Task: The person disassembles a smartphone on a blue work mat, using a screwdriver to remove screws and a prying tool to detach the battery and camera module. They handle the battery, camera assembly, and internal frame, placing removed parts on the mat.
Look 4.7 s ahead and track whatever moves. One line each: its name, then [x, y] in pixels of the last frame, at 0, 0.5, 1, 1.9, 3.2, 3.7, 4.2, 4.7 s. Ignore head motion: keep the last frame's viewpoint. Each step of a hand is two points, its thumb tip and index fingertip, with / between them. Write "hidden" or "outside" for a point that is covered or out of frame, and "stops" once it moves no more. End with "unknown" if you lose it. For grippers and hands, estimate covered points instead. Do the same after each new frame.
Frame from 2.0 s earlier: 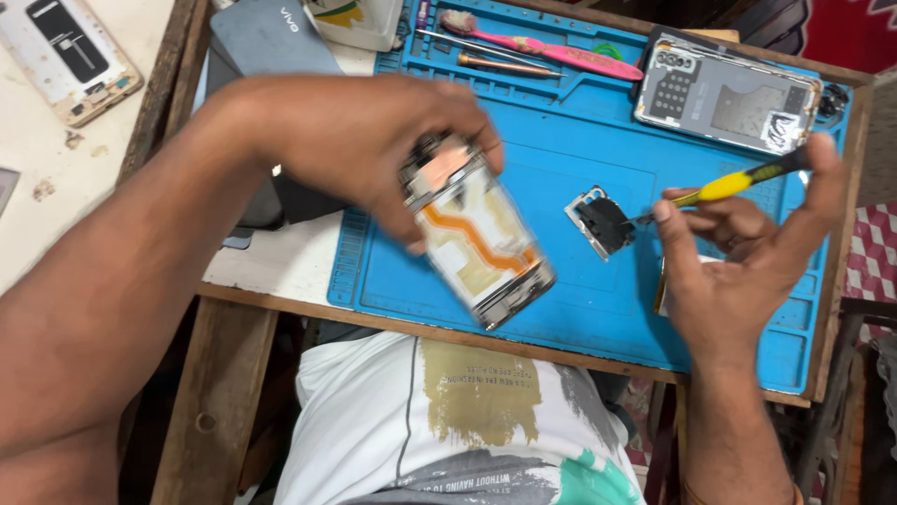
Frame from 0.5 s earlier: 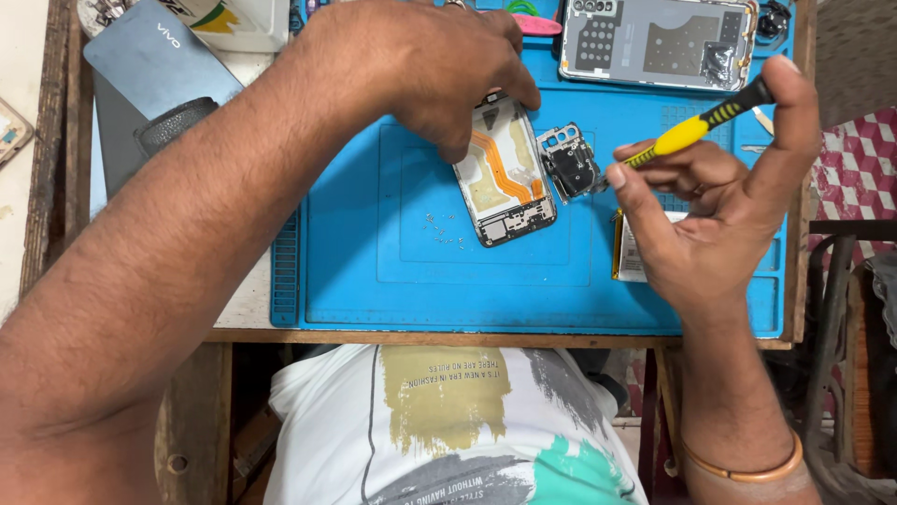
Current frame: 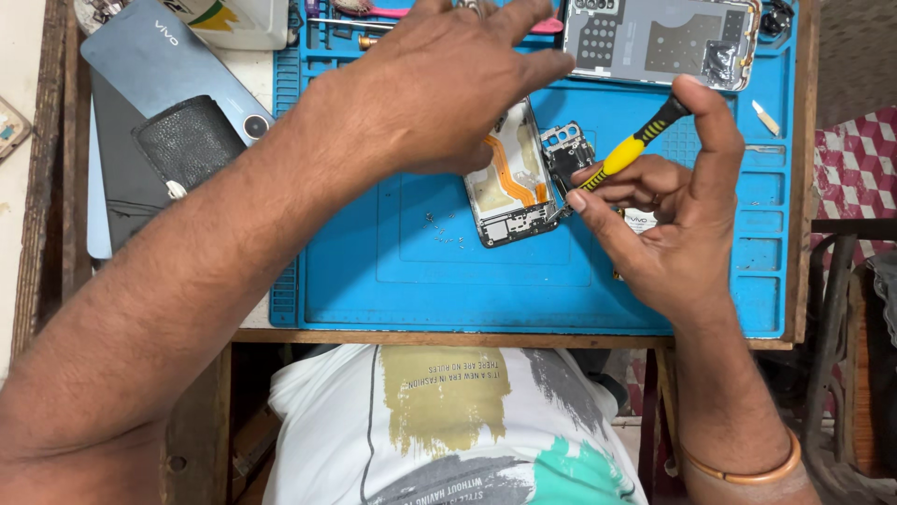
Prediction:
yellow and black screwdriver: [622, 156] [613, 165] [608, 169] [601, 177] [599, 173] [603, 172] [595, 192] [599, 191]
narrow black speaker cover: [519, 224] [520, 223] [521, 224] [520, 225] [521, 224] [521, 224] [526, 242] [523, 243]
left hand: [470, 147]/[561, 65] [499, 254]/[495, 193] [499, 259]/[487, 227] [502, 258]/[486, 229] [502, 260]/[486, 230] [501, 260]/[485, 227] [505, 277]/[489, 245] [507, 276]/[486, 243]
right hand: [579, 194]/[685, 95] [570, 202]/[673, 104] [563, 206]/[661, 123] [552, 207]/[654, 124] [565, 208]/[658, 114] [562, 209]/[661, 118] [562, 225]/[643, 135] [556, 228]/[645, 135]

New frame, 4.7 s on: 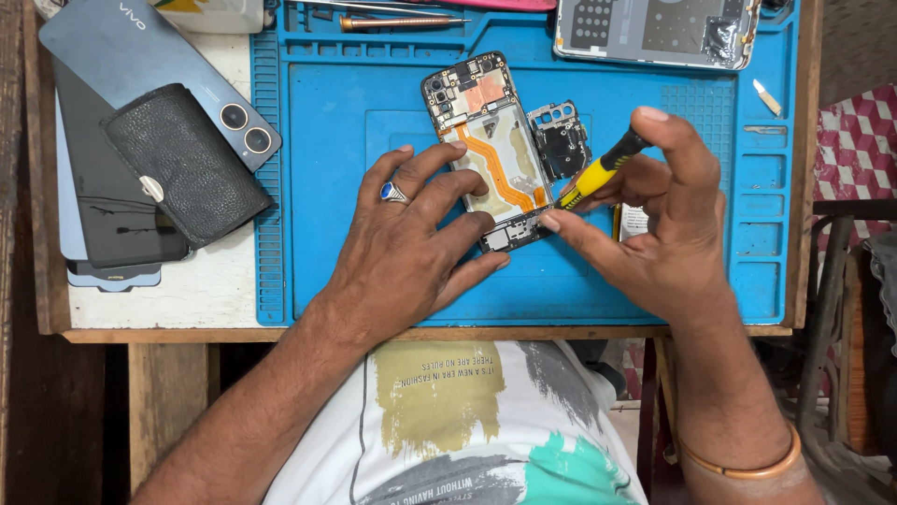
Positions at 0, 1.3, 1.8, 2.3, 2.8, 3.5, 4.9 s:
yellow and black screwdriver: [594, 177] [591, 186] [613, 168] [606, 170] [607, 171] [603, 169] [597, 175]
right hand: [550, 216]/[643, 116] [561, 229]/[634, 132] [571, 209]/[673, 100] [565, 212]/[658, 113] [567, 213]/[665, 107] [565, 213]/[658, 110] [561, 215]/[650, 118]

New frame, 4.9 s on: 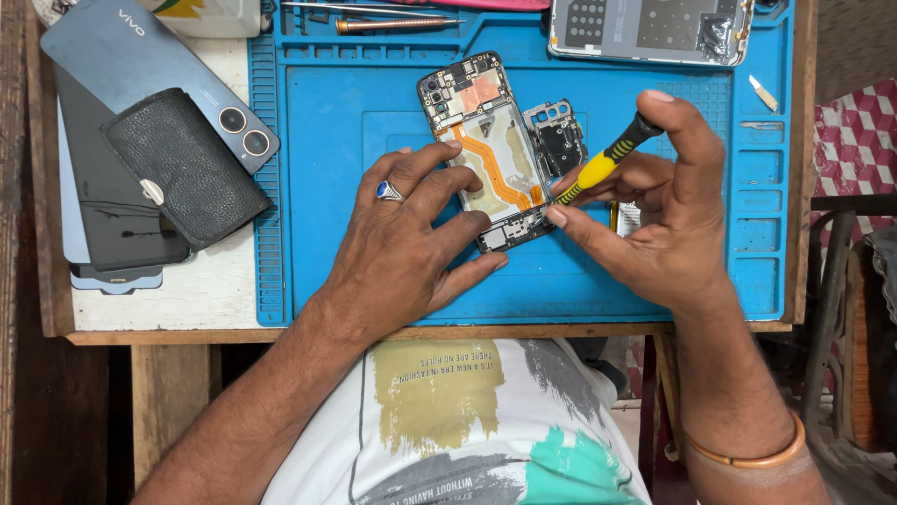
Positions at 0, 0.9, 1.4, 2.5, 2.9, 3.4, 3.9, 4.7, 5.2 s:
yellow and black screwdriver: [596, 171] [590, 172] [598, 170] [710, 101] [680, 113] [628, 132] stops
left hand: [501, 266]/[476, 234] [495, 266]/[473, 234] [499, 274]/[490, 234] [481, 261]/[464, 223] [500, 262]/[488, 221] [499, 260]/[486, 222] [513, 255]/[509, 213] [506, 258]/[507, 215] [504, 266]/[499, 230]
right hand: [560, 212]/[649, 114] [553, 213]/[639, 102] [545, 216]/[669, 99] [670, 139]/[778, 41] [647, 138]/[711, 53] [626, 153]/[631, 101] [561, 225]/[561, 195] [543, 245]/[547, 207] [555, 253]/[557, 233]

